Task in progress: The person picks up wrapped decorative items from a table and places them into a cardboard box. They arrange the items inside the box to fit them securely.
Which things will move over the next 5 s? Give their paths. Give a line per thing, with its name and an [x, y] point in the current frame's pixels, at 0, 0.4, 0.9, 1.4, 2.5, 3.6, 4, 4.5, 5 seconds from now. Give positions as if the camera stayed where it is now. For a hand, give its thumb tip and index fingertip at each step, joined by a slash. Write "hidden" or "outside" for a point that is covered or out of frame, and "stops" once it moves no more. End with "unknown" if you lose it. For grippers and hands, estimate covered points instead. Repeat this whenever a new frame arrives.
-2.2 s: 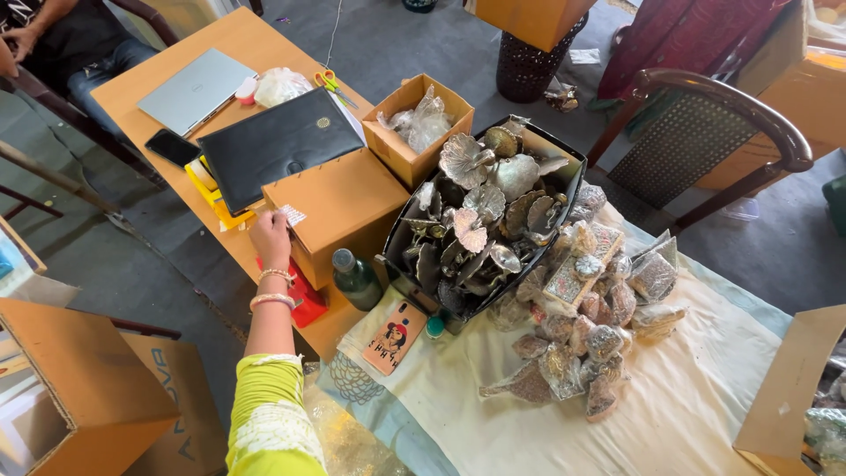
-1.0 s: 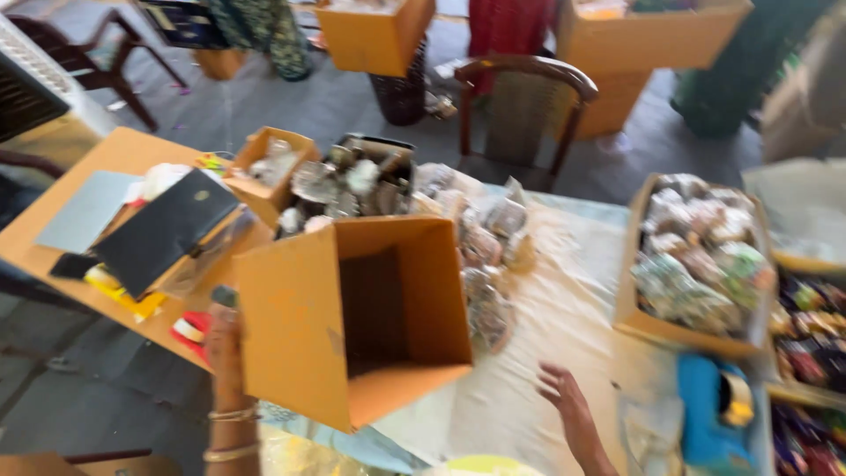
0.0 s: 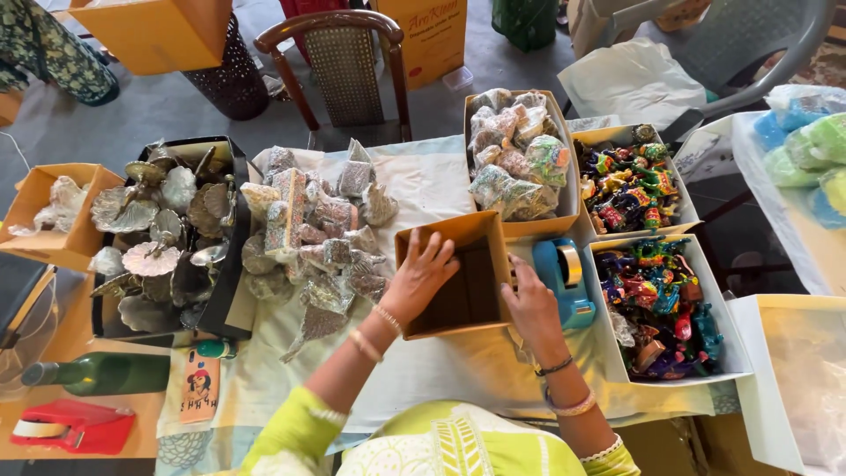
open brown cardboard box: [452, 275] [455, 291] [457, 294] [447, 292] [444, 298] [434, 297] [445, 296] stops
left hand: [440, 273]/[449, 262] [443, 269]/[443, 262] [442, 288]/[466, 279] [450, 281]/[463, 271] [433, 251]/[417, 239] [430, 308]/[417, 310] [453, 280]/[434, 287] [403, 297]/[384, 290] [408, 316]/[407, 294]
right hand: [505, 284]/[513, 256] [504, 291]/[511, 264] [507, 291]/[510, 267] [474, 322]/[477, 311] [518, 307]/[517, 291] [488, 256]/[463, 232] [492, 251]/[465, 230] [505, 258]/[480, 234] [482, 258]/[483, 231]

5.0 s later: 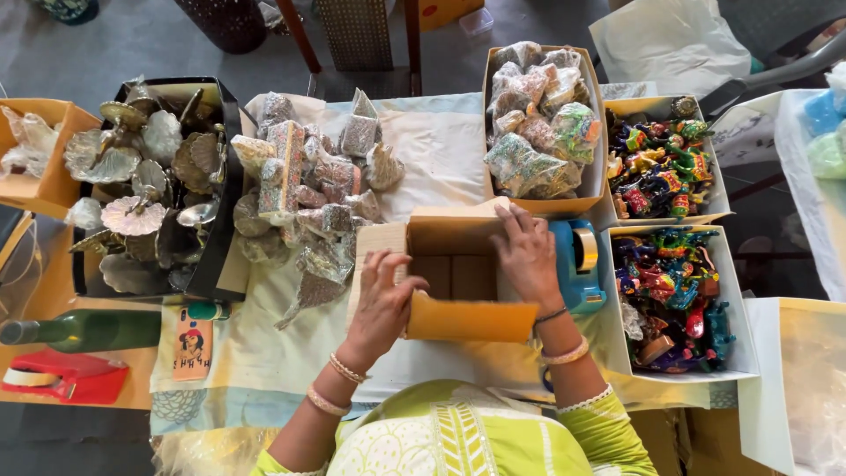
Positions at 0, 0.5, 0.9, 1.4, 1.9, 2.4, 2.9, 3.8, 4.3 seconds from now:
open brown cardboard box: [460, 274] [465, 289] [463, 268] [465, 264] [461, 263] [454, 262] [454, 259] [365, 218] [384, 210]
white wiping cloth: [532, 342] [532, 342] [532, 342] [592, 308] [646, 278] hidden hidden [590, 289] [547, 292]
left hand: [413, 295]/[414, 273] [444, 360]/[439, 277] [429, 339]/[420, 323] [429, 336]/[416, 327] [424, 340]/[414, 326] [418, 339]/[410, 319] [417, 331]/[407, 323] [304, 271]/[311, 250] [314, 265]/[316, 246]
right hand: [496, 238]/[500, 209] [516, 208]/[501, 202] [517, 218]/[511, 203] [522, 326]/[520, 311] [641, 284]/[653, 274] [455, 267]/[461, 268] [451, 255]/[449, 245] [596, 303]/[606, 293] [523, 309]/[531, 293]

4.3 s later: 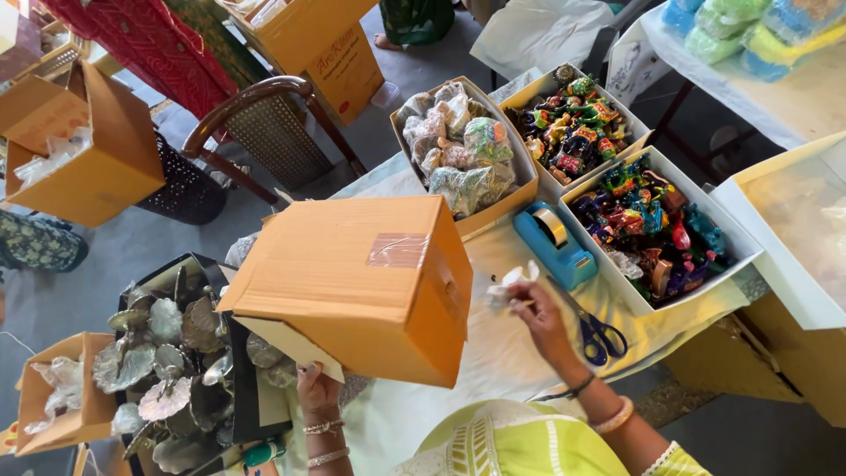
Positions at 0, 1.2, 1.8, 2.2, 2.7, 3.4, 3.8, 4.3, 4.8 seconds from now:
open brown cardboard box: [354, 284] [408, 285] [405, 268] [404, 264] [396, 257] [413, 266] [407, 275] [412, 279] [413, 280]
white wiping cloth: [513, 284] [514, 316] [503, 336] stops
left hand: [315, 364]/[310, 346] [401, 368]/[390, 364] [405, 346]/[391, 340] [409, 333]/[381, 305] [410, 329]/[385, 328] [415, 330]/[392, 331] [407, 342]/[376, 309] [306, 316]/[304, 314] [317, 254]/[313, 249]
right hand: [510, 308]/[510, 291] [523, 296]/[522, 280] [434, 314]/[427, 287] [445, 288]/[444, 252] [406, 239]/[392, 195] [397, 233]/[411, 210] [402, 235]/[413, 209] stops

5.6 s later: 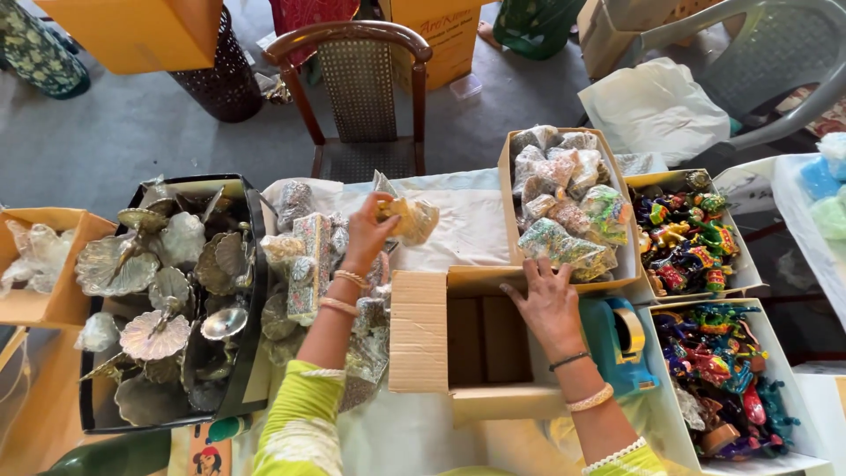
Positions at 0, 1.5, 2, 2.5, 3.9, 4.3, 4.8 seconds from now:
wrapped conical ornament: [411, 219] hidden hidden hidden [503, 304] stops
small wrapped ornament with wheel: [283, 251] [283, 251] [283, 251] [283, 251] [291, 249] [292, 244] [384, 358]
left hand: [400, 216]/[395, 201] [508, 301]/[506, 302] [509, 300]/[505, 301] [505, 295]/[503, 297] [298, 250]/[283, 236] [319, 260]/[306, 252] [393, 387]/[390, 372]
right hand: [503, 287]/[529, 268] [553, 258]/[545, 256] [546, 256]/[542, 253] [531, 276]/[532, 264] [523, 290]/[531, 259] stops

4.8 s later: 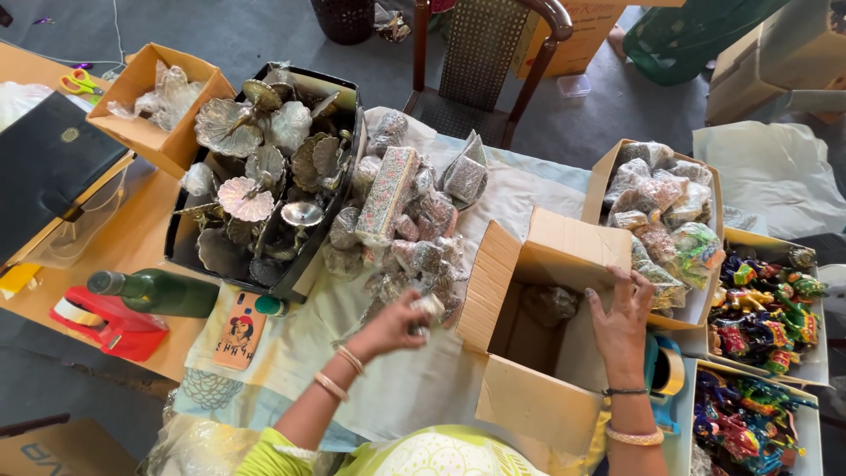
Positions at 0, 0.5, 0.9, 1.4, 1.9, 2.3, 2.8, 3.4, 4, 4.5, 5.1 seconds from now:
open brown cardboard box: [549, 321] [547, 320] [549, 321] [549, 325] [547, 329] [562, 333] [561, 336] [559, 333] [552, 328] stops
small wrapped ornament with wheel: [427, 309] [435, 330] [424, 354] stops
long wrapped glittery box: [387, 194] [387, 194] [387, 194] [394, 184] [434, 170] [594, 353] [530, 282] [545, 293] [533, 283] [533, 281] [533, 276]
left hand: [427, 338]/[428, 324] [427, 372]/[437, 340] [419, 325]/[419, 311] [399, 217]/[374, 195] [413, 221]/[386, 193] [524, 359]/[556, 330] [529, 310]/[535, 308] [503, 276]/[543, 264] [522, 285]/[527, 252] [371, 206]/[363, 186] [384, 191]/[375, 168]
right hand: [589, 295]/[610, 266] [587, 295]/[609, 267] [589, 296]/[611, 268] [590, 299]/[613, 272] [603, 294]/[617, 278] [665, 307]/[628, 284] [649, 302]/[620, 285] [620, 295]/[622, 283] [542, 289]/[536, 265] [536, 288]/[533, 267] [536, 291]/[534, 270]

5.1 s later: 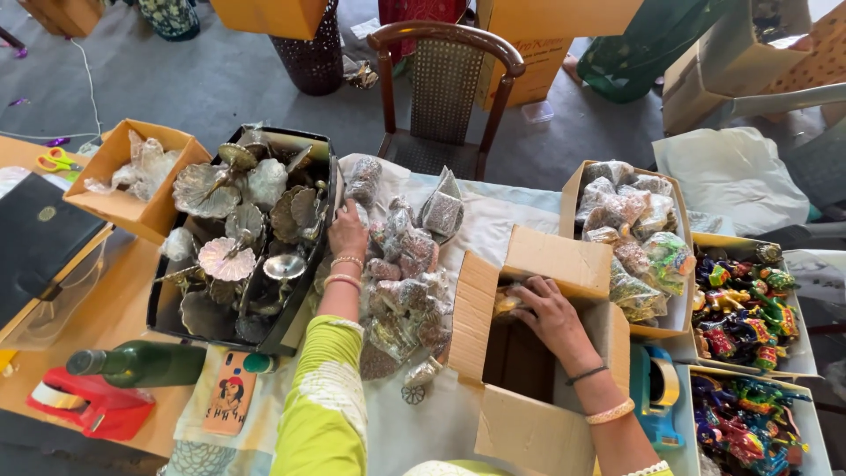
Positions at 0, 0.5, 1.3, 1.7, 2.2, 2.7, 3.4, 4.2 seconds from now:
long wrapped glittery box: [509, 300] [509, 301] [509, 301] [509, 301] [513, 311] [511, 309] [515, 326] [513, 301]
round wrapped ornament: [354, 216] [357, 205] [545, 353] [570, 347] [525, 360] [515, 359] [502, 358] [502, 358]
left hand: [362, 227]/[350, 207] [368, 230]/[358, 216] [526, 376]/[532, 337] [535, 384]/[558, 361] [512, 363]/[528, 358] [487, 348]/[489, 340] [337, 284]/[328, 262] [356, 272]/[334, 246]
right hand: [516, 313]/[512, 293] [519, 314]/[516, 294] [534, 303]/[523, 286] [548, 291]/[528, 288] [549, 285]/[526, 283] [541, 295]/[524, 286] [532, 321]/[522, 301] [536, 318]/[532, 295]

